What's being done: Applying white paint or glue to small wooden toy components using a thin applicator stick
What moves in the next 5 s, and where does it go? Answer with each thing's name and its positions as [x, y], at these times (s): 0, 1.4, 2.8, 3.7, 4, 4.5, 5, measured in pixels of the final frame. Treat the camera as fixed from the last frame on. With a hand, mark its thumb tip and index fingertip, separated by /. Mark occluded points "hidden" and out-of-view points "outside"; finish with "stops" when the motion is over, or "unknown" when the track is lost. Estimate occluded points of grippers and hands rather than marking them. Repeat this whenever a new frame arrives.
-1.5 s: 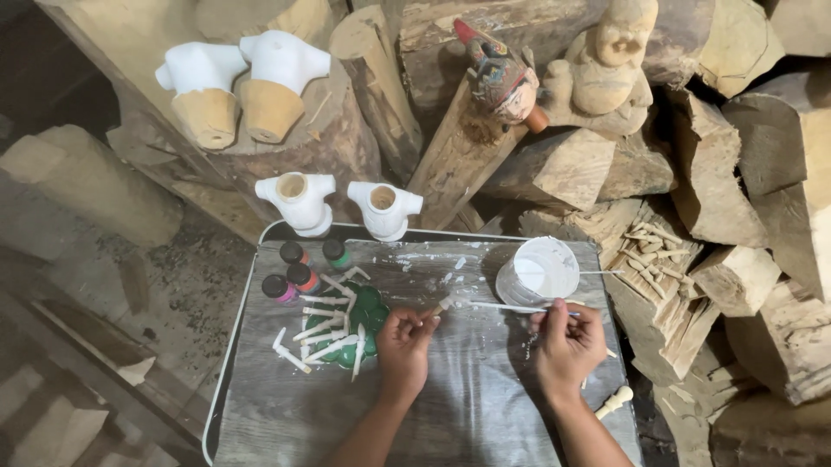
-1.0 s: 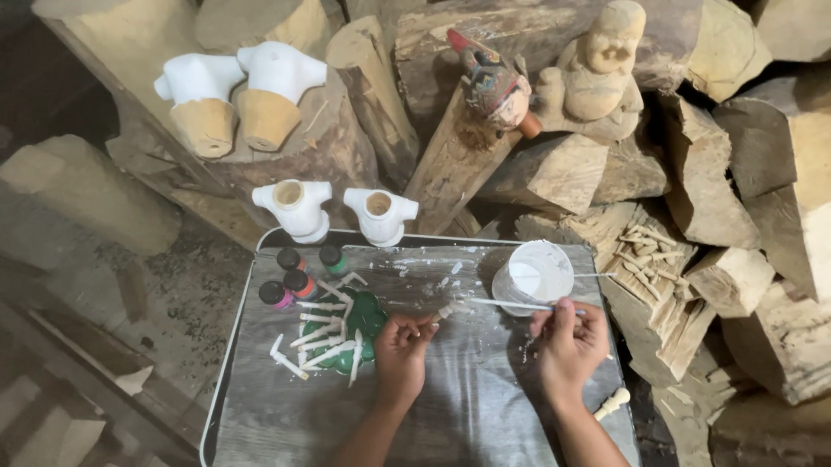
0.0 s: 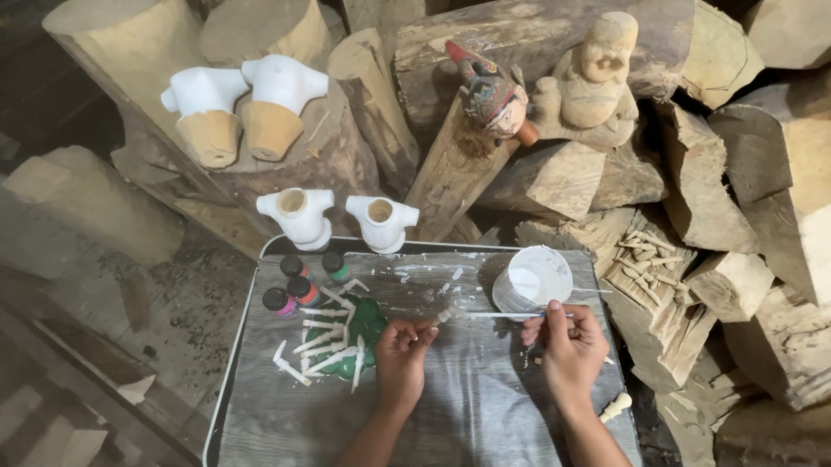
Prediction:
thin paint applicator stick: [512, 314] [514, 311] [503, 320] [555, 300] [555, 298] [576, 296] [515, 326]
left hand: [433, 331]/[415, 341] [434, 333]/[415, 339] [429, 328]/[429, 324] [435, 333]/[437, 315] [433, 332]/[435, 312] [427, 332]/[430, 312] [437, 336]/[430, 325]
right hand: [554, 307]/[546, 313] [559, 308]/[553, 310] [547, 336]/[538, 325] [579, 308]/[571, 304] [561, 298]/[555, 295] [627, 313]/[610, 307] [571, 343]/[560, 343]

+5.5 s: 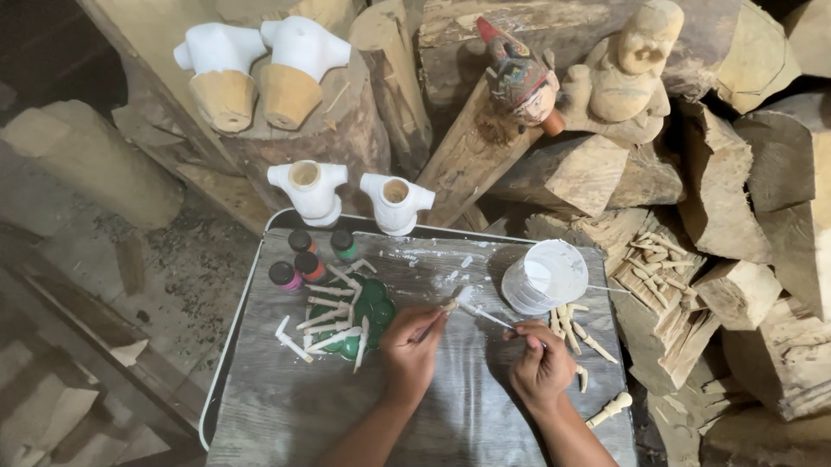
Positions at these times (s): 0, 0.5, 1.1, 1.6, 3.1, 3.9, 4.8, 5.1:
right hand: [534, 343]/[524, 335] [521, 345]/[512, 336] [531, 348]/[521, 339] [521, 346]/[513, 336] [527, 355]/[518, 344] [524, 359]/[517, 349] [530, 357]/[523, 345] [522, 360]/[514, 349]

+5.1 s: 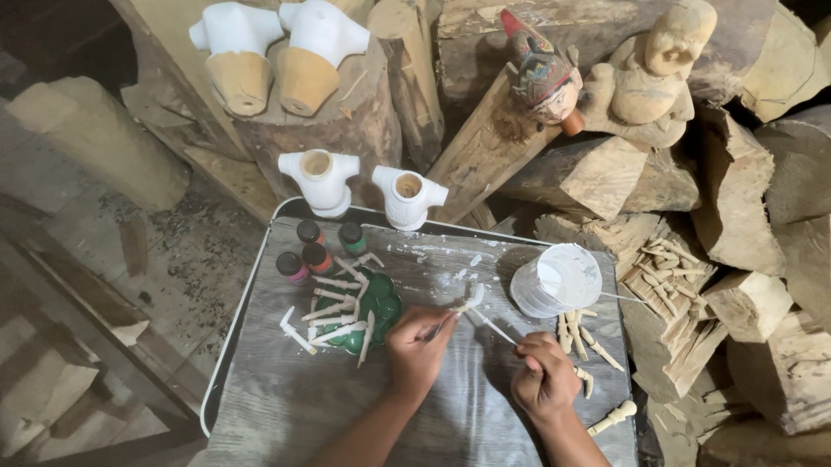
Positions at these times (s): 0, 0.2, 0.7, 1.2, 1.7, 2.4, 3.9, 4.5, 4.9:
right hand: [533, 363]/[524, 351] [534, 366]/[526, 353] [538, 366]/[531, 353] [540, 359]/[532, 347] [540, 359]/[531, 348] [543, 360]/[535, 349] [552, 361]/[542, 352] [548, 357]/[537, 350] [563, 357]/[552, 348]

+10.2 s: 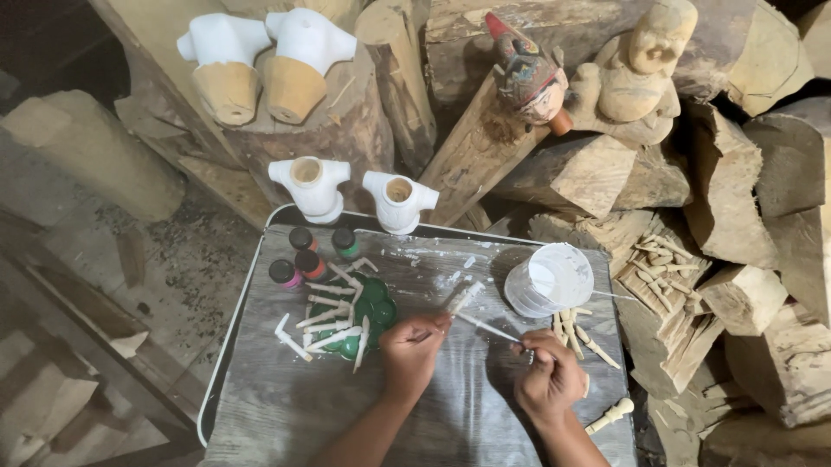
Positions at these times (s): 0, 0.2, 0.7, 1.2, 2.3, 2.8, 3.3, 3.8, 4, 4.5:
thin paint applicator stick: [501, 333] [511, 324] [517, 325] [592, 308] [598, 301] [512, 323] [510, 324] stops
left hand: [452, 327]/[443, 332] [450, 326]/[442, 334] [453, 328]/[445, 336] [452, 324]/[442, 330] [442, 318]/[428, 316] [437, 313]/[412, 311] [440, 316]/[411, 316] [444, 319]/[413, 328] [447, 321]/[420, 331] [449, 319]/[423, 338]
right hand: [541, 357]/[529, 348] [552, 344]/[540, 335] [553, 349]/[543, 340] [642, 356]/[632, 344] [664, 337]/[649, 334] [559, 337]/[545, 335] [552, 343]/[542, 337] stops

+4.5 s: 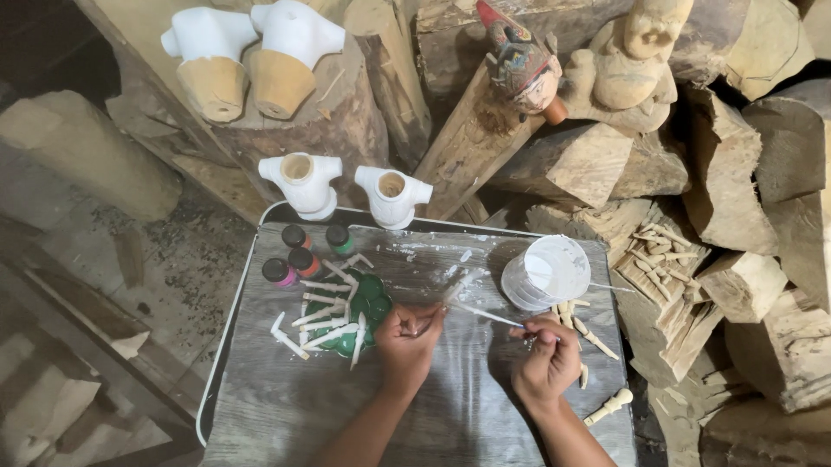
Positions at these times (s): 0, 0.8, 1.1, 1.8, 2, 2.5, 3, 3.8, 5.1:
thin paint applicator stick: [500, 319] [509, 310] [509, 311] [508, 315] [509, 310] [504, 316] [513, 308] [496, 321] [504, 317]
left hand: [444, 313]/[417, 333] [443, 315]/[418, 338] [443, 314]/[417, 339] [445, 316]/[419, 340] [443, 315]/[417, 340] [442, 315]/[416, 340] [437, 312]/[412, 338] [431, 309]/[398, 322] [432, 309]/[395, 319]

